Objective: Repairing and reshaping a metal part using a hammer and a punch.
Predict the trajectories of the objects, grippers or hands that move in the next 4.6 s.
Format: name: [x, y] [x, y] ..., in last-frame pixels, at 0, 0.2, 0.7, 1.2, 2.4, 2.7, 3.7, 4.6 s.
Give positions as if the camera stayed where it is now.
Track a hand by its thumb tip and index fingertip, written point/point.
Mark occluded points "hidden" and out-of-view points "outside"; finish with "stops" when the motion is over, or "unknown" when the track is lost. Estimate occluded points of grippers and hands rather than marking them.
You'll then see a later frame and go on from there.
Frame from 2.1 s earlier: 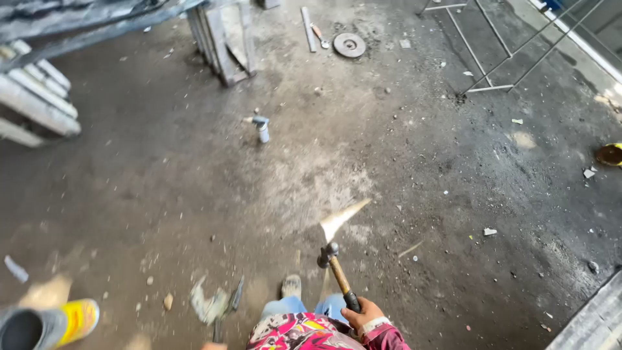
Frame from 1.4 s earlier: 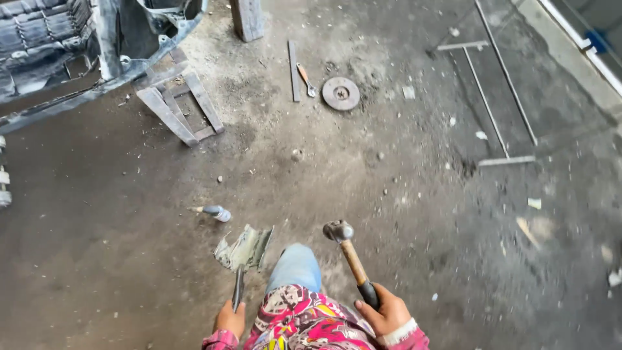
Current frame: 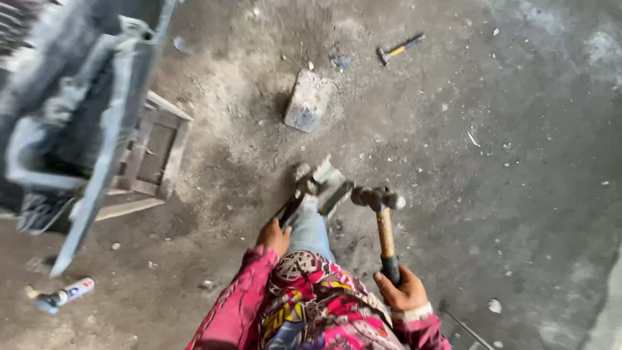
ball-peen hammer with wooden handle: [385, 229] [392, 169] [352, 80] [335, 87] [398, 50] [361, 59] [422, 57] [394, 70]
bent sheet-metal bracket: [326, 187] [322, 143] [305, 95] [305, 96] [306, 90] [307, 85] [309, 90] [305, 93]
locking pliers: [290, 210] [303, 170] [302, 124] [309, 128] [308, 122] [305, 113] [308, 122] [306, 124]
left hand: [290, 228]/[278, 223] [308, 182]/[297, 185] [310, 134]/[303, 138] [317, 137]/[310, 140] [319, 132]/[309, 135] [318, 131]/[310, 133] [313, 133]/[308, 135] [315, 134]/[308, 138]
right hand: [377, 276]/[382, 276] [389, 209]/[393, 213] [361, 102]/[364, 110] [350, 99]/[355, 101] [380, 60]/[380, 60] [355, 89]/[358, 93] [386, 82]/[389, 84] [351, 91]/[356, 89]

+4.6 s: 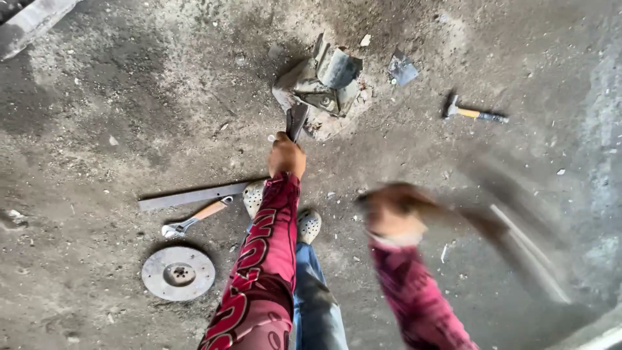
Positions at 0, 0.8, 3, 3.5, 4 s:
ball-peen hammer with wooden handle: [481, 224] [387, 235] hidden hidden [72, 257]
bent sheet-metal bracket: [328, 80] [309, 125] outside outside outside
locking pliers: [295, 122] [266, 179] outside outside outside
left hand: [295, 146]/[283, 143] [280, 178]/[270, 176] outside outside outside
right hand: [389, 178]/[398, 179] [374, 271]/[381, 280] unknown

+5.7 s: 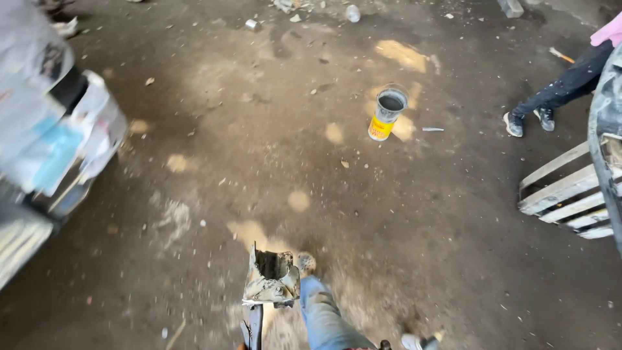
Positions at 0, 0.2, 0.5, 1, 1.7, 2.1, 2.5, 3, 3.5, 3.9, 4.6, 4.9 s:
ball-peen hammer with wooden handle: hidden hidden [306, 98] [258, 17] outside outside outside outside outside outside outside outside
bent sheet-metal bracket: [272, 277] [260, 228] [240, 147] [198, 14] outside outside outside outside outside outside outside outside
locking pliers: [254, 328] [243, 264] [229, 182] [186, 35] outside outside outside outside outside outside outside outside
left hand: [265, 339]/[255, 332] [253, 272]/[242, 271] [239, 190]/[231, 193] [190, 40]/[186, 43] outside outside unknown

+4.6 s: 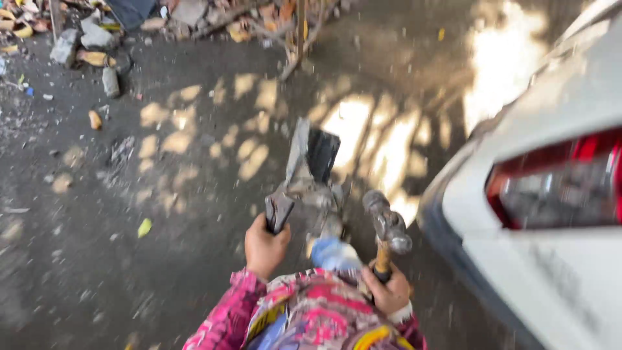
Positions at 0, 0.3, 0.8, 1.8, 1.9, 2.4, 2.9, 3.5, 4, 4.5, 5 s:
ball-peen hammer with wooden handle: [385, 245] [420, 125] [435, 5] outside outside outside outside outside outside outside outside
bent sheet-metal bracket: [313, 165] [349, 67] outside outside outside outside outside outside outside outside outside
locking pliers: [278, 212] [322, 106] [342, 2] outside outside outside [332, 5] outside outside outside outside
left hand: [288, 228]/[280, 230] [331, 114]/[321, 118] [354, 10]/[349, 16] outside outside outside outside/[341, 7] outside outside outside outside
right hand: [369, 276]/[374, 273] [405, 145]/[407, 151] [427, 22]/[427, 28] outside outside outside outside outside outside outside outside

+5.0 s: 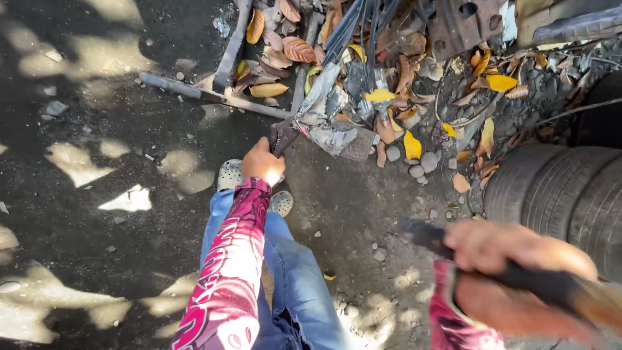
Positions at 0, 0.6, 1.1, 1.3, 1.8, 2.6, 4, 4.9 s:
ball-peen hammer with wooden handle: [564, 292] [527, 250] [392, 175] [523, 297] [386, 188] [361, 183] [369, 211] [394, 246]
bent sheet-metal bracket: [324, 112] [324, 108] [326, 109] [321, 101] [324, 114] [309, 119] [293, 194] [361, 168]
locking pliers: [282, 138] [280, 131] [280, 133] [276, 128] [277, 137] [265, 137] [246, 179] [306, 204]
left hand: [281, 153]/[269, 150] [280, 148]/[268, 143] [280, 146]/[268, 141] [281, 141]/[268, 137] [279, 148]/[269, 142] [268, 156]/[261, 149] [235, 202]/[228, 195] [312, 219]/[300, 225]
right hand: [537, 299]/[478, 245] [491, 262]/[451, 225] [388, 206]/[375, 210] [491, 299]/[451, 248] [381, 223]/[368, 226] [358, 212]/[346, 222] [367, 234]/[348, 239] [395, 273]/[365, 269]

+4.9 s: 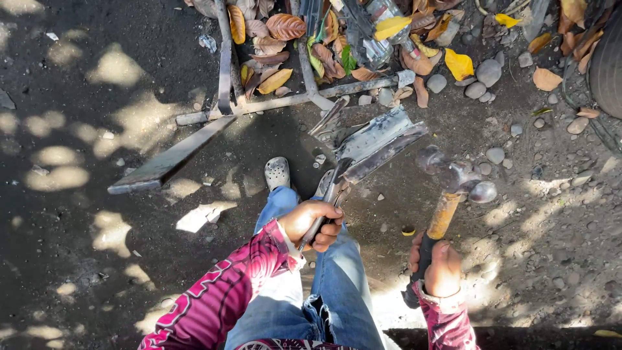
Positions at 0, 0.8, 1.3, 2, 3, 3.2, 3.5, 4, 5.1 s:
ball-peen hammer with wooden handle: [444, 209] [448, 211] [379, 147] [371, 167] [376, 140] [409, 135] [457, 117] [425, 135] [577, 187]
bent sheet-metal bracket: [374, 141] [360, 159] [357, 163] [347, 159] [350, 166] [344, 177] [368, 171] [382, 169] [381, 170]
locking pliers: [328, 199] [320, 204] [301, 202] [297, 217] [300, 181] [306, 180] [323, 148] [337, 127] [318, 144]
left hand: [339, 212]/[329, 221] [327, 208]/[336, 220] [311, 198]/[310, 217] [289, 263]/[285, 226] [257, 181]/[270, 172] [279, 149]/[289, 151] [321, 113]/[323, 120] [350, 102]/[340, 119] [328, 118]/[325, 143]
right hand: [450, 240]/[419, 239] [445, 238]/[432, 236] [405, 158]/[424, 148] [397, 177]/[413, 159] [407, 159]/[408, 160] [442, 158]/[439, 160] [474, 151]/[459, 153] [456, 160]/[453, 160] [464, 157]/[457, 158]

